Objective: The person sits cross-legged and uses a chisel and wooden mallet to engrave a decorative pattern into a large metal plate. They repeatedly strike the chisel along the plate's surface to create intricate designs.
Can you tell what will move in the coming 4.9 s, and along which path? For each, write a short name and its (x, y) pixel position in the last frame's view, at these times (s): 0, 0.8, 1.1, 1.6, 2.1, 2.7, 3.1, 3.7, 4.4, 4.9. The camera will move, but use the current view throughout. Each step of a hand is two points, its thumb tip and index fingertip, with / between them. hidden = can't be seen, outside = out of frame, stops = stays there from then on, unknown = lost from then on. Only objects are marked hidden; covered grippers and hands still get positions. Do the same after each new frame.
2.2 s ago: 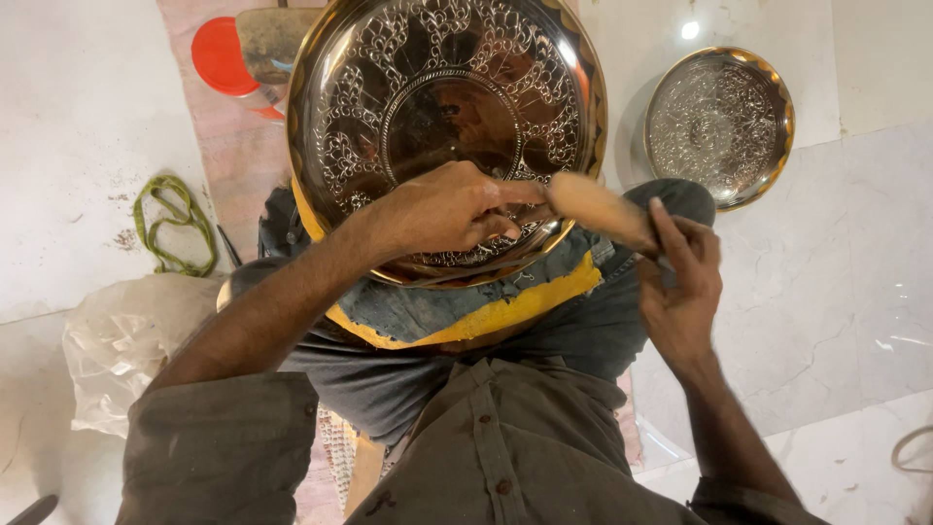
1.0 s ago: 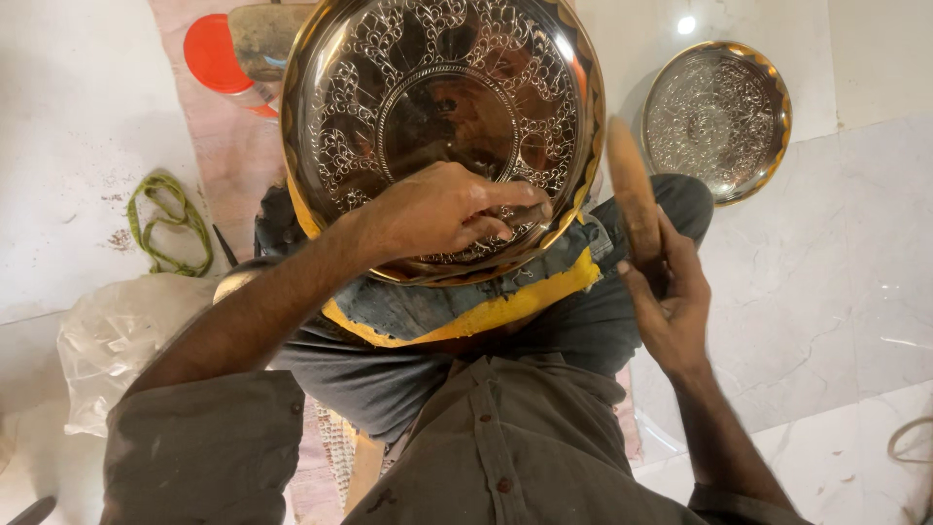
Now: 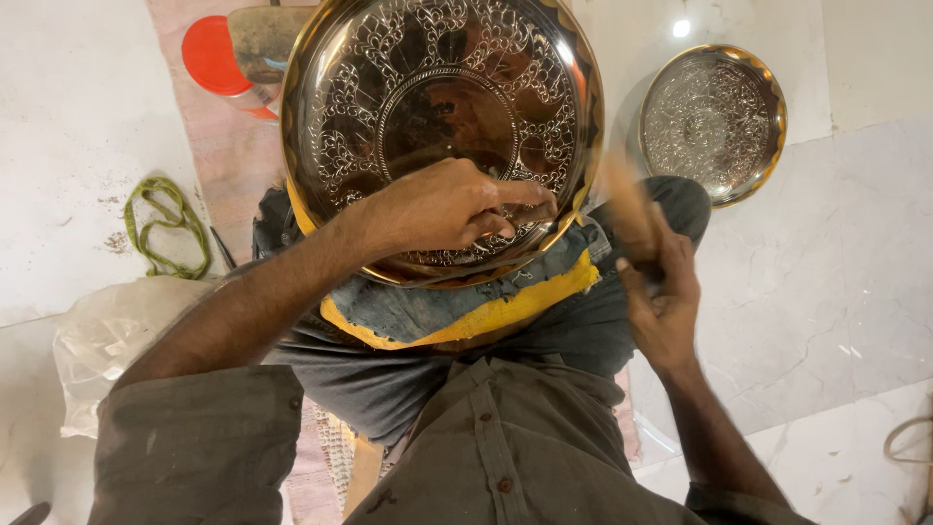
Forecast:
wooden mallet stick: (633, 222) (600, 236) (633, 239) (681, 250) (691, 263) (611, 239) (646, 238) (641, 247) (656, 253) (599, 260)
small metal chisel: (532, 214) (532, 220) (538, 225) (539, 228) (540, 232) (522, 227) (525, 222) (530, 226) (531, 230) (532, 235)
left hand: (513, 234)/(552, 198) (515, 237)/(564, 205) (515, 234)/(565, 208) (515, 237)/(565, 216) (515, 244)/(564, 222) (504, 242)/(536, 213) (503, 231)/(528, 212) (510, 244)/(537, 215) (512, 247)/(547, 222) (509, 252)/(549, 227)
right hand: (624, 267)/(653, 214) (622, 277)/(637, 235) (627, 280)/(661, 235) (629, 284)/(671, 250) (634, 294)/(687, 260) (601, 302)/(625, 256) (608, 288)/(641, 243) (605, 286)/(626, 266) (605, 289)/(627, 259) (609, 298)/(635, 260)

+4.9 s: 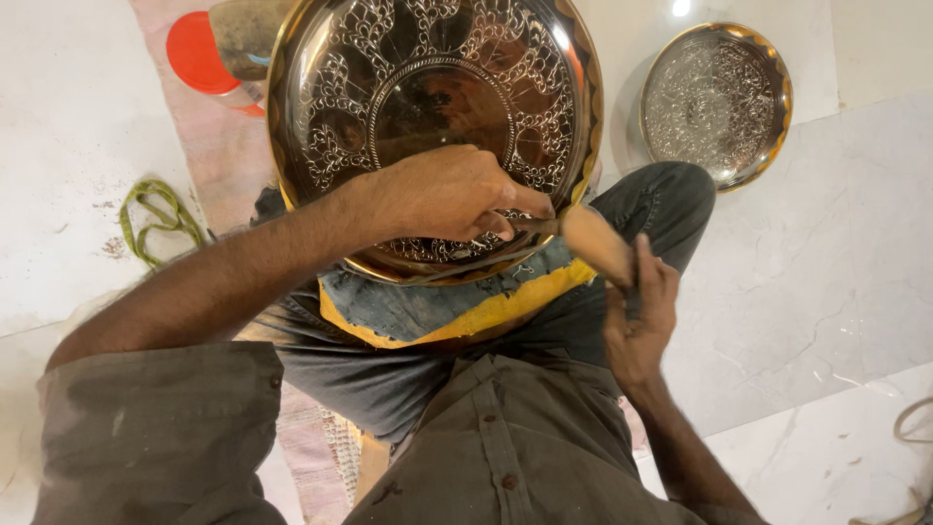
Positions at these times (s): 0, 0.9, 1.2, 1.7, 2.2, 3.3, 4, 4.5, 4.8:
wooden mallet stick: (602, 249) (611, 255) (663, 271) (640, 239) (678, 241) (650, 258) (668, 268) (622, 248) (659, 252)
right hand: (613, 287)/(639, 249) (618, 289)/(651, 251) (621, 290)/(658, 260) (612, 289)/(645, 246) (617, 277)/(646, 244) (619, 277)/(650, 245) (624, 286)/(657, 258) (605, 291)/(633, 251) (616, 288)/(650, 265)

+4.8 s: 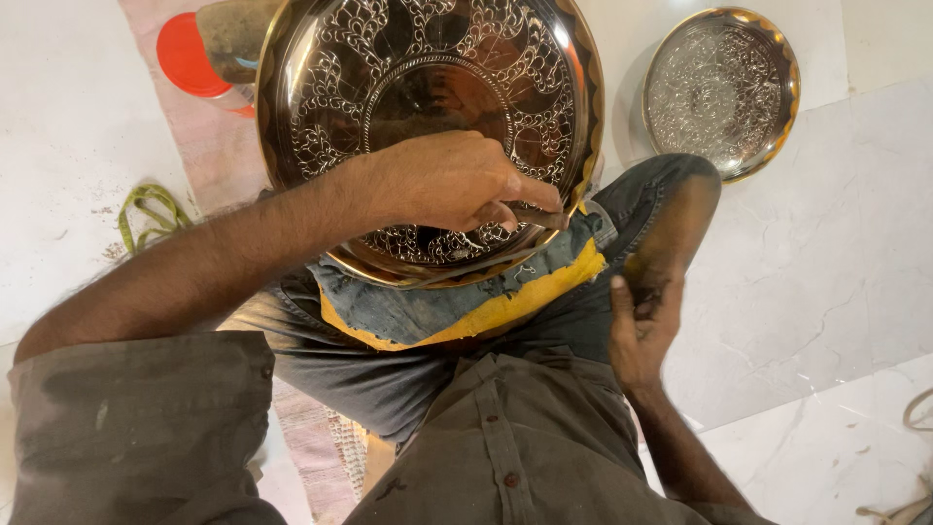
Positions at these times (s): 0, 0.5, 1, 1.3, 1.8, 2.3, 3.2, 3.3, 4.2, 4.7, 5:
wooden mallet stick: (663, 245) (638, 248) (654, 257) (705, 269) (698, 274) (694, 268) (611, 245) (638, 245) (558, 116) (536, 119) (534, 115)
small metal chisel: (539, 217) (544, 217) (546, 221) (545, 220) (547, 222) (547, 220) (544, 220) (547, 219) (474, 165) stops
left hand: (516, 239)/(569, 208) (515, 233)/(569, 209) (516, 232)/(574, 212) (518, 232)/(574, 211) (517, 231)/(576, 214) (516, 231)/(571, 207) (518, 231)/(575, 204) (522, 223)/(578, 203) (474, 192)/(475, 138) stops
right hand: (620, 282)/(654, 258) (620, 277)/(657, 241) (618, 278)/(649, 249) (628, 286)/(692, 255) (629, 286)/(695, 255) (627, 290)/(659, 271) (620, 289)/(642, 246) (622, 288)/(657, 249) (624, 174)/(617, 106) (624, 150)/(591, 93) (608, 155)/(588, 91)

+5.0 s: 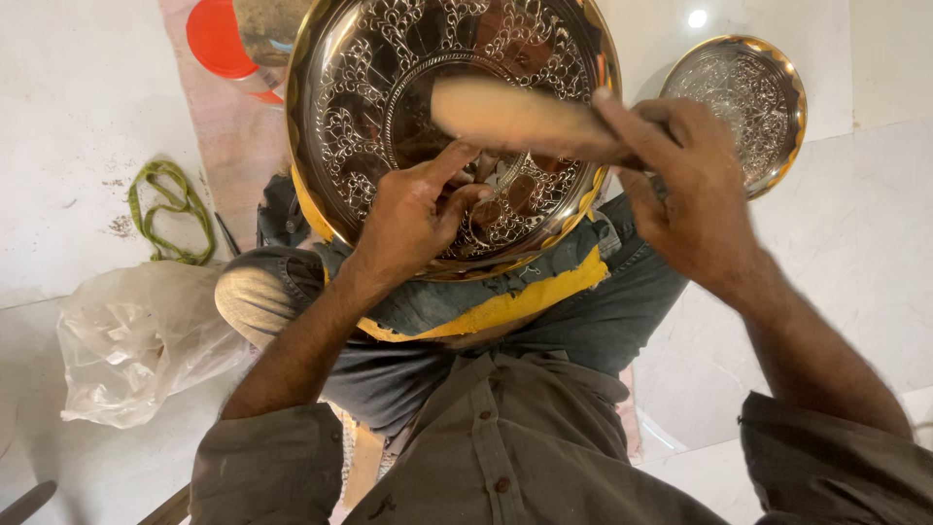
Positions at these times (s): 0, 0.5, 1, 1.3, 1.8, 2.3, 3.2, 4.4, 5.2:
wooden mallet stick: (547, 124) (564, 113) (587, 107) (657, 87) (577, 136) (554, 137) (559, 75) (580, 90) (601, 100)
right hand: (615, 168)/(601, 105) (639, 172)/(634, 103) (634, 167)/(646, 96) (632, 176)/(658, 106) (638, 197)/(630, 130) (614, 187)/(603, 129) (591, 152)/(590, 70) (612, 166)/(623, 88) (622, 178)/(633, 118)

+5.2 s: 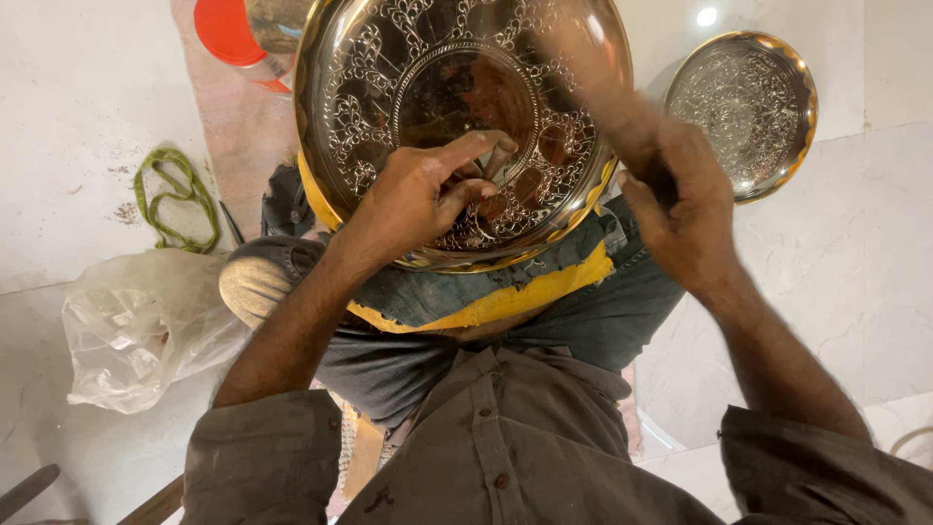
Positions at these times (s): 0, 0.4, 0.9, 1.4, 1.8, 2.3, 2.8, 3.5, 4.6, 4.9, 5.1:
wooden mallet stick: (609, 95) (591, 112) (592, 105) (570, 135) (570, 132) (627, 85) (576, 121) (553, 138) (526, 135) (527, 120) (528, 128)
small metal chisel: (496, 160) (496, 163) (497, 162) (496, 163) (494, 156) (496, 156) (472, 147) (471, 175) (473, 175) stops
left hand: (490, 190)/(505, 137) (492, 193)/(513, 141) (495, 193)/(509, 141) (488, 188)/(507, 148) (489, 186)/(497, 127) (480, 183)/(506, 131) (478, 178)/(481, 120) (475, 197)/(475, 150) (466, 199)/(476, 147) (464, 198)/(477, 141) (469, 198)/(481, 139)
right hand: (629, 174)/(642, 114) (634, 177)/(647, 107) (639, 181)/(655, 108) (651, 185)/(641, 135) (656, 177)/(627, 121) (644, 163)/(663, 110) (634, 181)/(632, 113) (633, 165)/(597, 120) (619, 151)/(576, 111) (616, 152)/(589, 106) (614, 147)/(577, 104)

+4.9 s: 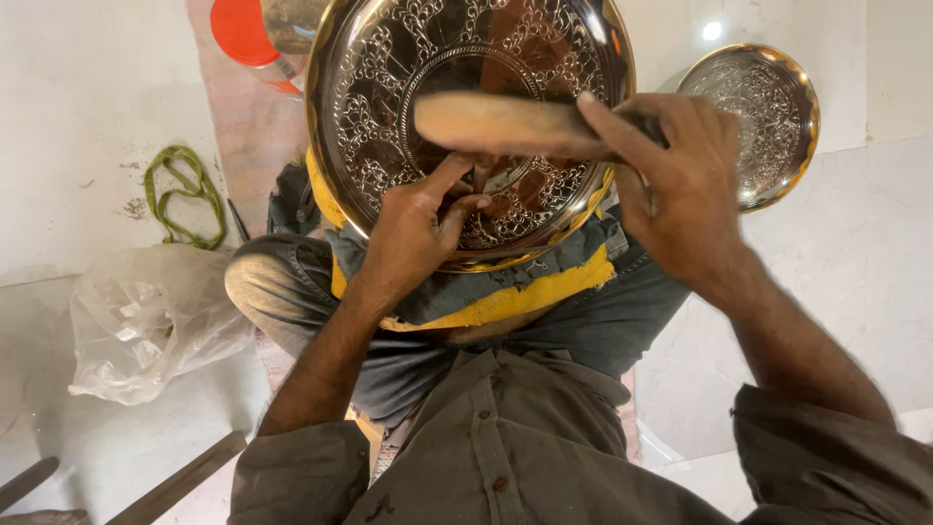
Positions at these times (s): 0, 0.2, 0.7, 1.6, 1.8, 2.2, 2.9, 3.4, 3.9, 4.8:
wooden mallet stick: (532, 127) (532, 135) (542, 133) (539, 134) (532, 129) (494, 111) (508, 95) (521, 123) (521, 122) (527, 116)
small metal chisel: (480, 175) (482, 176) (485, 173) (457, 181) stops
left hand: (468, 203)/(482, 146) (473, 203)/(486, 145) (474, 203)/(488, 152) (471, 206)/(459, 159) (467, 205)/(453, 154) (469, 203)/(455, 158) (469, 207)/(454, 156) (470, 207)/(456, 159) (471, 206)/(460, 157) (472, 203)/(464, 161)
right hand: (619, 160)/(593, 113) (617, 155)/(581, 112) (629, 161)/(598, 114) (623, 154)/(573, 111) (612, 130)/(563, 98) (578, 130)/(531, 79) (600, 133)/(554, 65) (608, 121)/(558, 86) (619, 122)/(564, 84) (619, 128)/(575, 81)

